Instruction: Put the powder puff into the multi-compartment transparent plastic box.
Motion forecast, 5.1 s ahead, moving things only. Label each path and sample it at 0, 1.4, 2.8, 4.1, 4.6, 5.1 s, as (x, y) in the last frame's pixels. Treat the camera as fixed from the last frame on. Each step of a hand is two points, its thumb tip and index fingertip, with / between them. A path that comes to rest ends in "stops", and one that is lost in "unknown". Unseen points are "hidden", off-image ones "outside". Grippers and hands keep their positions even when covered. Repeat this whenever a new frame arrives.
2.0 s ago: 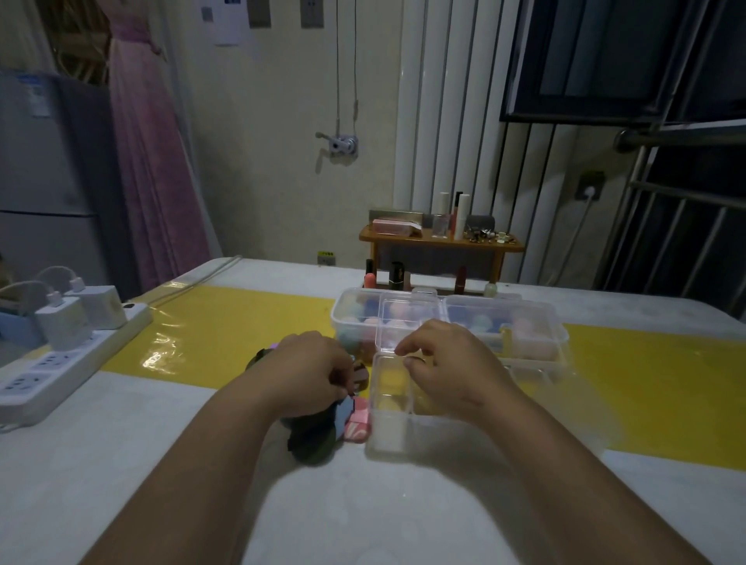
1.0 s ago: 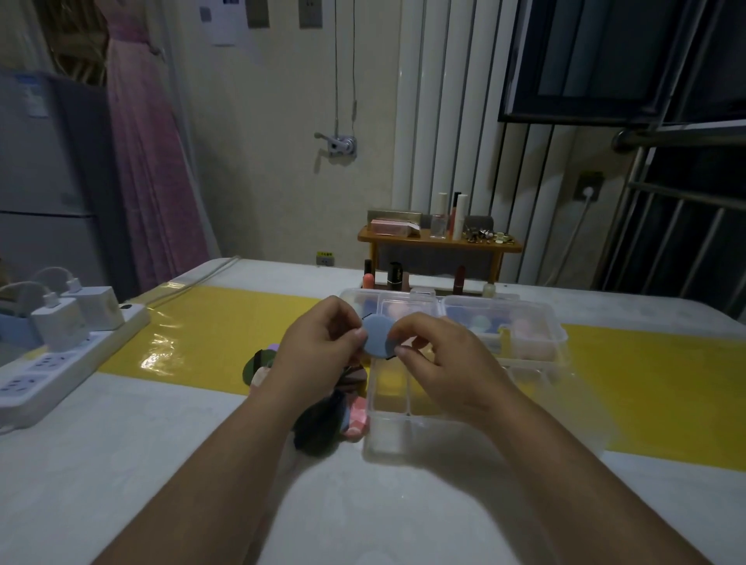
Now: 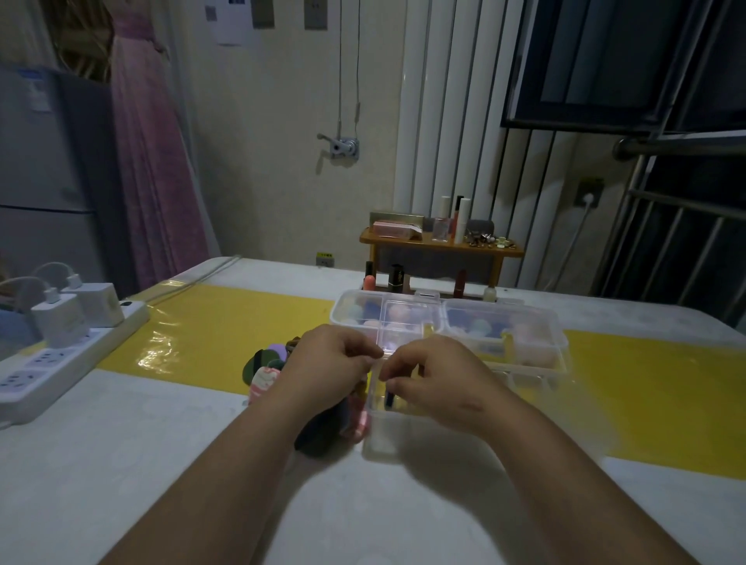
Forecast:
blue round powder puff: (341, 416) (341, 416) (342, 399) hidden hidden hidden
left hand: (368, 356)/(383, 353) (340, 387)/(352, 401) (345, 368)/(357, 359) (344, 352)/(371, 335) (374, 362)/(376, 368) (379, 363)/(376, 372)
right hand: (387, 378)/(374, 377) (407, 361)/(385, 359) (407, 358)/(384, 361) (414, 350)/(389, 340) stops

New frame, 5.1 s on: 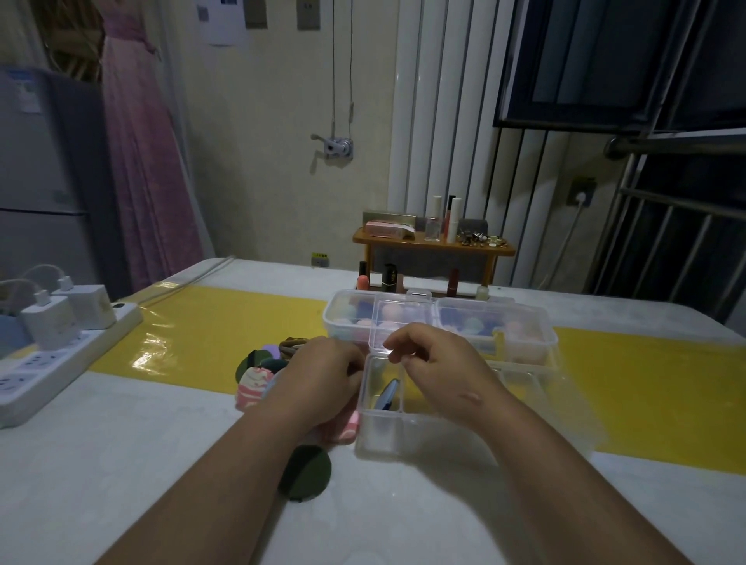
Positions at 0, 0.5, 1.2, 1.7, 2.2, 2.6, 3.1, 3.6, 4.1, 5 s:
blue round powder puff: hidden (348, 337) (390, 370) (391, 396) stops
pink patterned powder puff: (340, 424) (340, 424) (340, 424) (340, 424) (340, 424) (339, 422) (340, 379) (362, 342) (384, 350) (385, 378)
left hand: (371, 362)/(368, 371) (333, 325)/(336, 327) (369, 359)/(372, 351) (367, 360)/(374, 349) (345, 369)/(351, 369) (343, 410)/(355, 388) (343, 357)/(343, 354) (350, 335)/(349, 329) (361, 336)/(365, 334) (343, 341)/(353, 337)
right hand: (406, 349)/(380, 340) (404, 347)/(382, 331) (398, 351)/(386, 354) (378, 365)/(367, 363) (391, 357)/(375, 355) (397, 355)/(376, 352) (399, 352)/(377, 348) (396, 346)/(386, 333) (398, 339)/(388, 336) (391, 351)/(381, 351)

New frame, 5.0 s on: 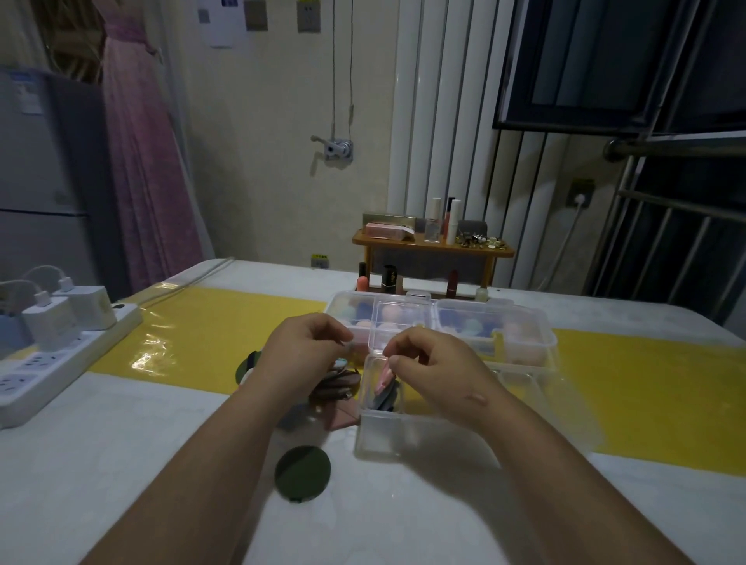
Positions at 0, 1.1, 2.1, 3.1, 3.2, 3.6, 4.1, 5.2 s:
dark green powder puff: (303, 473) (302, 475) (354, 363) (419, 386) (421, 390) (408, 396) stops
left hand: (342, 343)/(352, 338) (320, 457)/(334, 445) (369, 354)/(346, 347) (359, 365)/(375, 361) (358, 367)/(374, 362) (359, 369)/(373, 363) (312, 349)/(336, 343) (321, 352)/(336, 349)
right hand: (390, 352)/(381, 352) (394, 358)/(380, 354) (408, 335)/(393, 336) (412, 354)/(410, 357) (413, 356)/(409, 360) (416, 344)/(405, 358) (418, 338)/(400, 331) (417, 341)/(399, 334)

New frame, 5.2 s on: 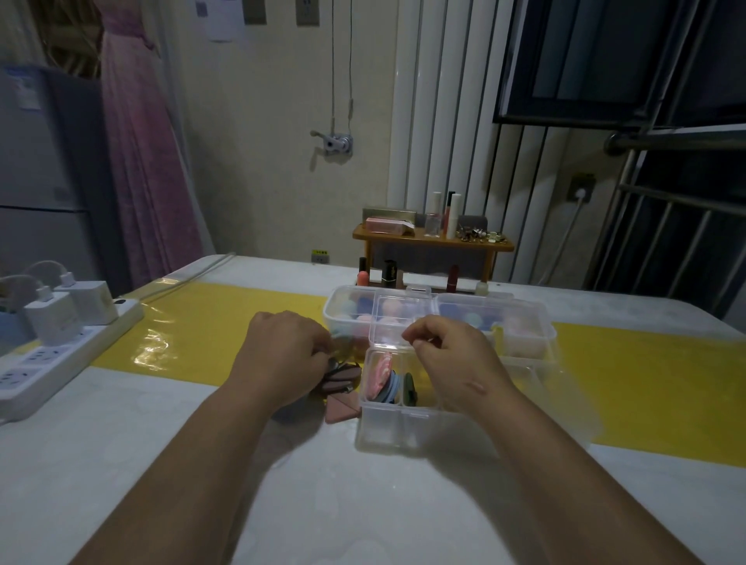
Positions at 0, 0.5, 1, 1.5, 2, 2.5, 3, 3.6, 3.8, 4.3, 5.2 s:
blue round powder puff: hidden (361, 316) (393, 325) (428, 372) (424, 381) (419, 389) stops
blue round powder puff: hidden hidden hidden hidden hidden hidden hidden (337, 343) (340, 330) (366, 323) (432, 367)
left hand: (323, 345)/(337, 342) (340, 323)/(350, 315) (365, 338)/(362, 323) (364, 359)/(374, 356) (361, 364)/(375, 358) (312, 337)/(337, 330) (336, 355)/(331, 345) (330, 320)/(329, 322) (325, 310)/(328, 313) (343, 311)/(346, 311) (374, 354)/(377, 343)
right hand: (417, 334)/(400, 327) (408, 330)/(402, 328) (418, 322)/(403, 313) (424, 337)/(425, 353) (413, 366)/(407, 368) (417, 348)/(405, 347) (419, 347)/(404, 344) (420, 343)/(406, 341) (418, 342)/(405, 339) (400, 335)/(389, 317) (431, 332)/(434, 350)

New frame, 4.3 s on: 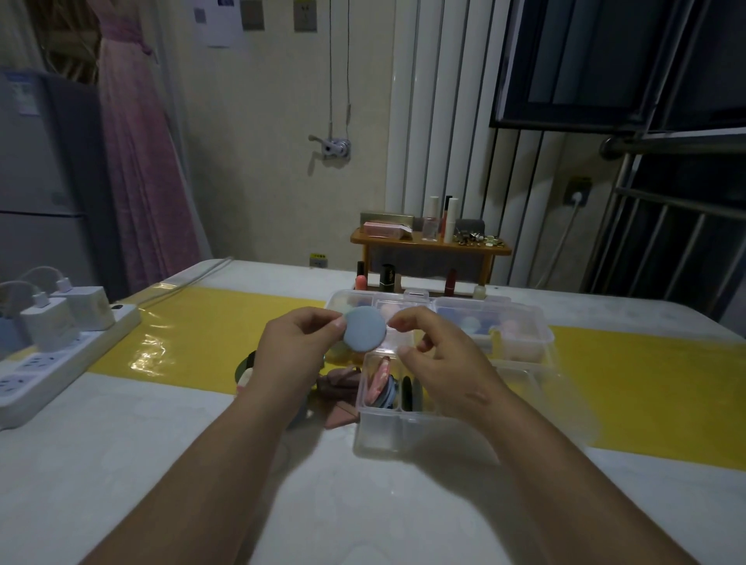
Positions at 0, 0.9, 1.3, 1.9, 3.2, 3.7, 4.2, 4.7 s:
blue round powder puff: (364, 328) (430, 372) (422, 399) (423, 402) (425, 396) stops
brown round powder puff: hidden hidden hidden hidden hidden hidden (347, 360) (344, 329)
left hand: (340, 316)/(344, 316) (372, 358)/(374, 348) (373, 359)/(373, 350) (327, 351)/(348, 343) (356, 368)/(342, 368) (336, 358)/(335, 366) (341, 354)/(344, 347) (325, 322)/(331, 315)
right hand: (397, 340)/(386, 322) (428, 337)/(432, 355) (408, 363)/(401, 371) (411, 364)/(401, 363) (412, 349)/(400, 352) (414, 343)/(402, 344) (442, 315)/(433, 314) (452, 319)/(446, 318)

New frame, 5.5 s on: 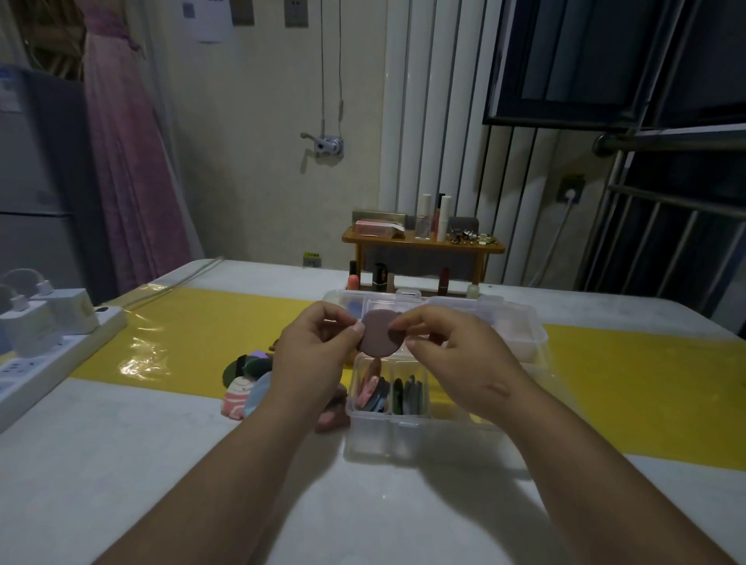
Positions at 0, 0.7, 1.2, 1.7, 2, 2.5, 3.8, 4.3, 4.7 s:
brown round powder puff: (380, 332) (445, 363) (441, 398) stops
brown puff with blue ribbon: (337, 394) (337, 394) (337, 394) (337, 394) (337, 394) (334, 393) (346, 328) (372, 328) (404, 338)
left hand: (356, 323)/(354, 324) (347, 329)/(352, 330) (316, 341)/(333, 331) (314, 337)/(328, 328) (303, 348)/(328, 337) (344, 388)/(325, 379) (328, 321)/(336, 309) (349, 326)/(342, 323) (373, 338)/(386, 325)
right hand: (406, 331)/(385, 321) (460, 349)/(446, 352) (445, 376)/(429, 385) (439, 376)/(435, 382) (437, 371)/(431, 376) (440, 354)/(430, 356) (449, 341)/(434, 337) (441, 344)/(415, 338) (439, 339)/(411, 324)

